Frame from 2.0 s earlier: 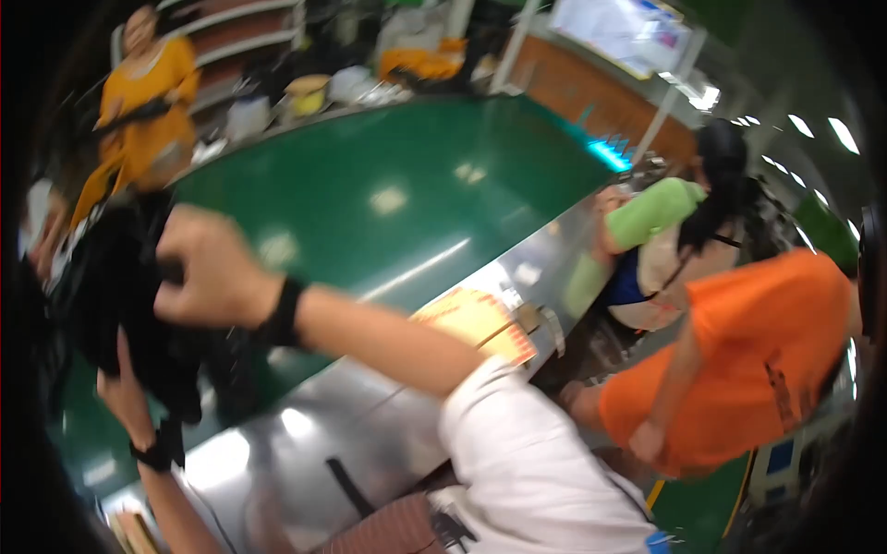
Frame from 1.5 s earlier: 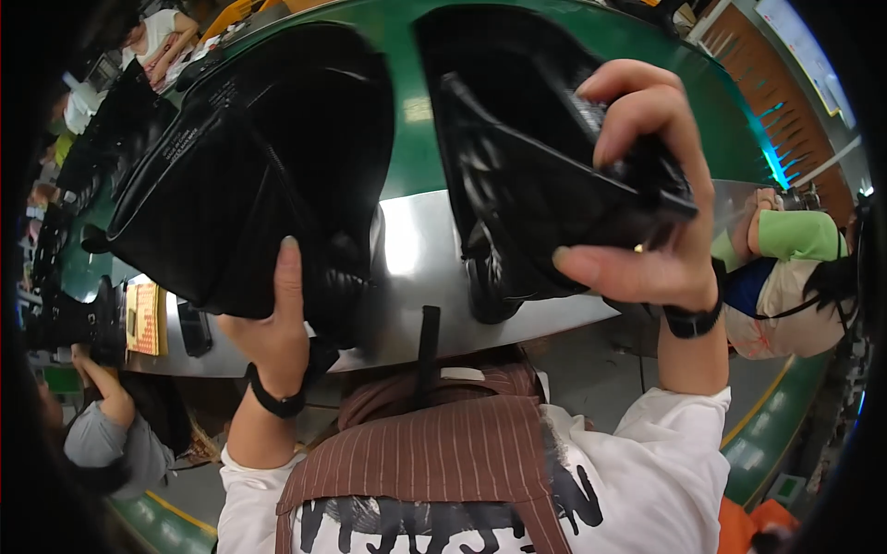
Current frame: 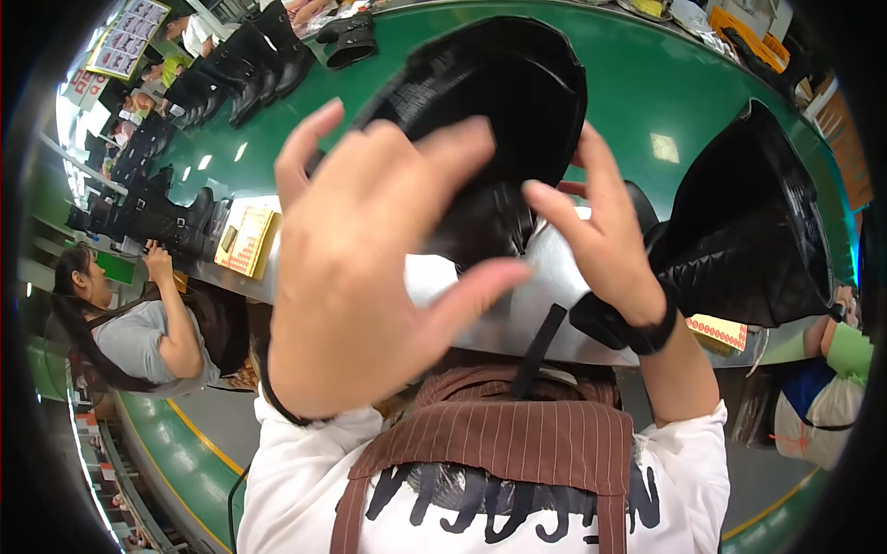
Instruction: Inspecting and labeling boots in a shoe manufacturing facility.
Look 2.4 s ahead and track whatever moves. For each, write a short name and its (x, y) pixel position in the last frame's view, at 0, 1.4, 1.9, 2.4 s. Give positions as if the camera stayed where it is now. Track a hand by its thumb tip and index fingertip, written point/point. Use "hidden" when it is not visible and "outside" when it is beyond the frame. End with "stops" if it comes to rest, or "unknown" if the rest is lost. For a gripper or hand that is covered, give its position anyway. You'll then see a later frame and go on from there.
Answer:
black quilted tall boot: (485, 152) (528, 68) (505, 124) (487, 134)
left hand: (473, 276)/(473, 175) (428, 103)/(397, 35) (417, 190)/(446, 81) (366, 218)/(435, 98)
right hand: (537, 193)/(560, 123) (551, 108)/(545, 103) (463, 269)/(484, 221) (463, 213)/(485, 203)

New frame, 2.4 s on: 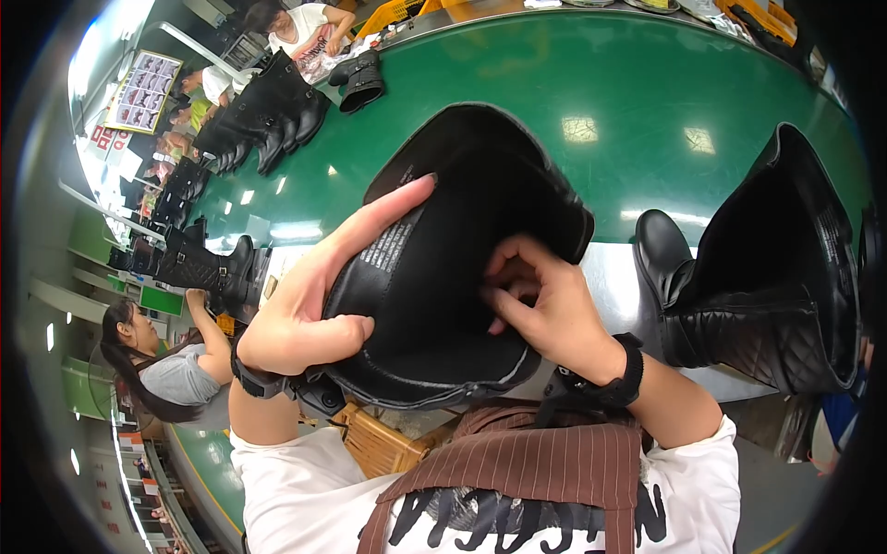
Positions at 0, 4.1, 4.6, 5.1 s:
black quilted tall boot: (450, 263) (433, 260) stops

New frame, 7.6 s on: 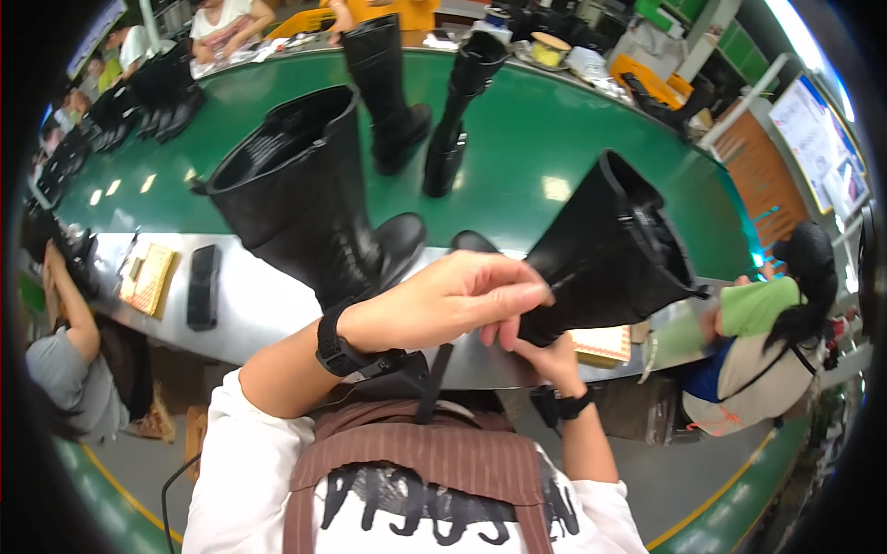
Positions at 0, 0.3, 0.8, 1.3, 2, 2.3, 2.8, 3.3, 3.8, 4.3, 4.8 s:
black quilted tall boot: (312, 208) (312, 208) (299, 254) (312, 262) (326, 256) (322, 256) (331, 257) (303, 268) (276, 226) (262, 220) (262, 220)
black quilted tall boot: (603, 256) (583, 261) (565, 278) (550, 282) (550, 281) (545, 278) (543, 279) (562, 293) (570, 263) (580, 268) (584, 278)
left hand: (534, 292)/(547, 310) (322, 343)/(292, 340) (388, 306)/(384, 279) (377, 304)/(402, 285) (380, 326)/(400, 298) (378, 319)/(403, 298) (377, 322)/(402, 303) (340, 353)/(349, 295) (333, 302)/(320, 297) (418, 294)/(392, 215) (414, 275)/(427, 237)
right hand: (511, 341)/(524, 321) (522, 344)/(528, 309) (481, 323)/(482, 299) (507, 327)/(478, 306) (506, 351)/(478, 315) (504, 342)/(478, 312) (497, 342)/(476, 309) (514, 377)/(505, 321) (531, 333)/(529, 304) (570, 359)/(555, 309) (568, 376)/(548, 319)

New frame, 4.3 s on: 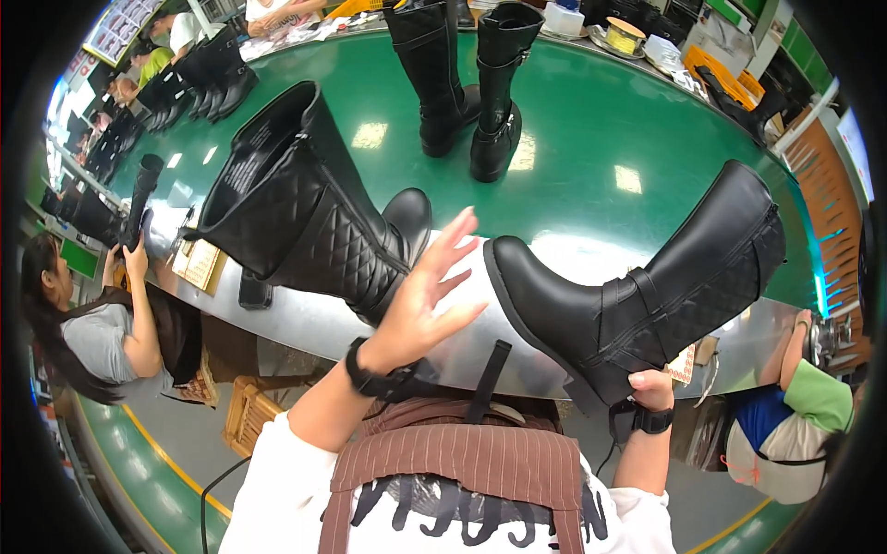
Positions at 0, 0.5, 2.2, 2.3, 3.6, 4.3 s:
black quilted tall boot: (658, 291) (663, 306) (595, 258) (595, 259) (596, 256) (600, 262)
small white cleaning pad: hidden hidden (625, 357) (576, 345) (517, 316) (518, 312)
left hand: (485, 304)/(462, 214) (483, 281)/(500, 240) (519, 351)/(498, 270) (521, 350)/(498, 270) (539, 349)/(520, 273) (534, 352)/(522, 274)
right hand: (631, 382)/(624, 326) (626, 401)/(616, 336) (656, 331)/(662, 336) (612, 342)/(623, 344) (542, 340)/(561, 338) (539, 335)/(562, 340)

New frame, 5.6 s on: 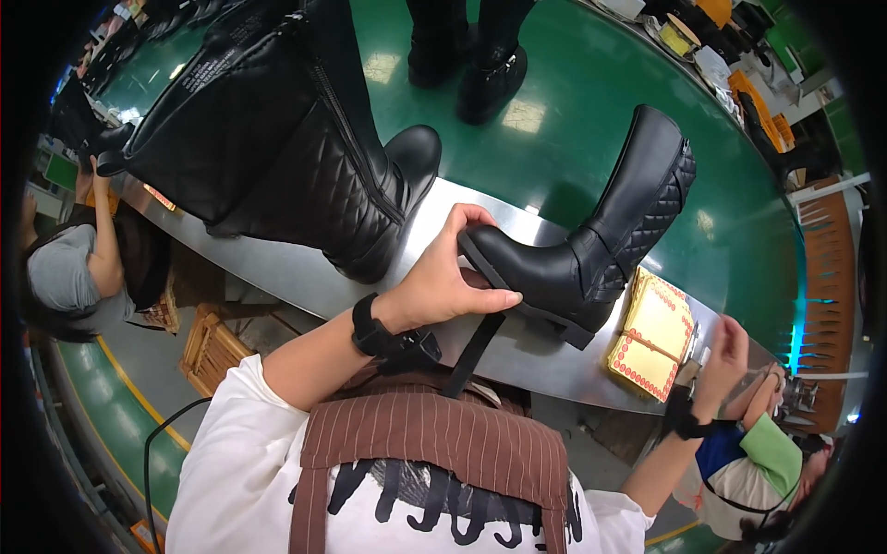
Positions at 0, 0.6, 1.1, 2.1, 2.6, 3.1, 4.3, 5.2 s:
left hand: (513, 300)/(495, 225) (526, 332)/(507, 246) (531, 335)/(510, 249) (523, 345)/(508, 258) (526, 348)/(508, 259) stops
right hand: (714, 332)/(720, 325) (523, 319)/(528, 303) (530, 328)/(534, 314) (526, 342)/(529, 325) (530, 345)/(533, 330) (541, 354)/(547, 343) (525, 362)/(536, 356) (554, 319)/(579, 287)

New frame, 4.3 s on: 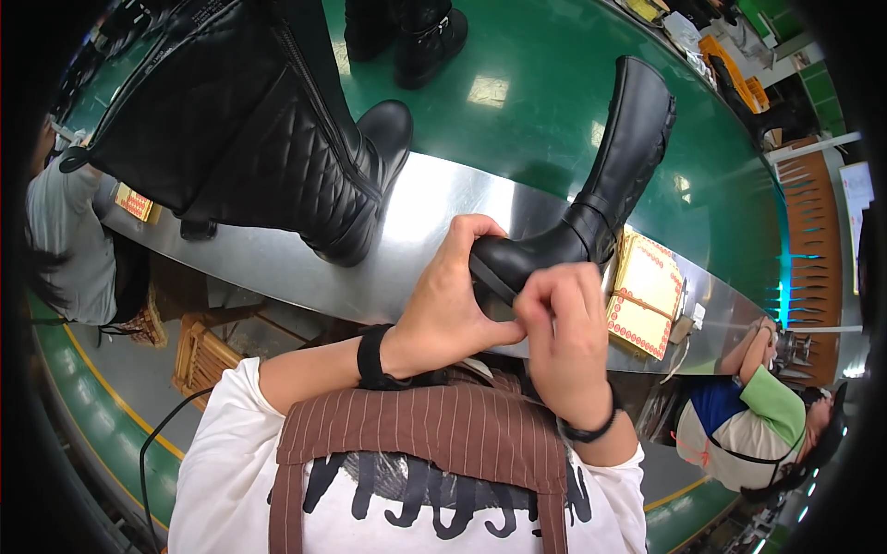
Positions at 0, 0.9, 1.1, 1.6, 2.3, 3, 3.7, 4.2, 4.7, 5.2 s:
black quilted tall boot: (249, 145) (249, 145) (249, 145) (249, 145) (249, 145) (249, 145) (249, 145) (354, 153) (365, 150) (311, 153)
black quilted tall boot: (593, 208) (595, 207) (595, 200) (601, 207) (601, 207) (636, 253) (626, 238) (601, 229) (614, 229) (655, 253)
left hand: (530, 317)/(496, 229) (526, 316)/(497, 226) (533, 313)/(499, 220) (530, 315)/(495, 225) (527, 319)/(497, 225) (492, 303)/(492, 219) (340, 253)/(303, 224) (414, 218)/(431, 185) (417, 228)/(456, 209) (445, 249)/(454, 210)
right hand: (522, 325)/(533, 316) (547, 278)/(570, 240) (533, 292)/(539, 262) (528, 288)/(542, 259) (531, 293)/(538, 265) (665, 322)/(634, 271) (534, 298)/(547, 268) (584, 270)/(557, 246) (587, 279)/(556, 249) (548, 297)/(548, 241)

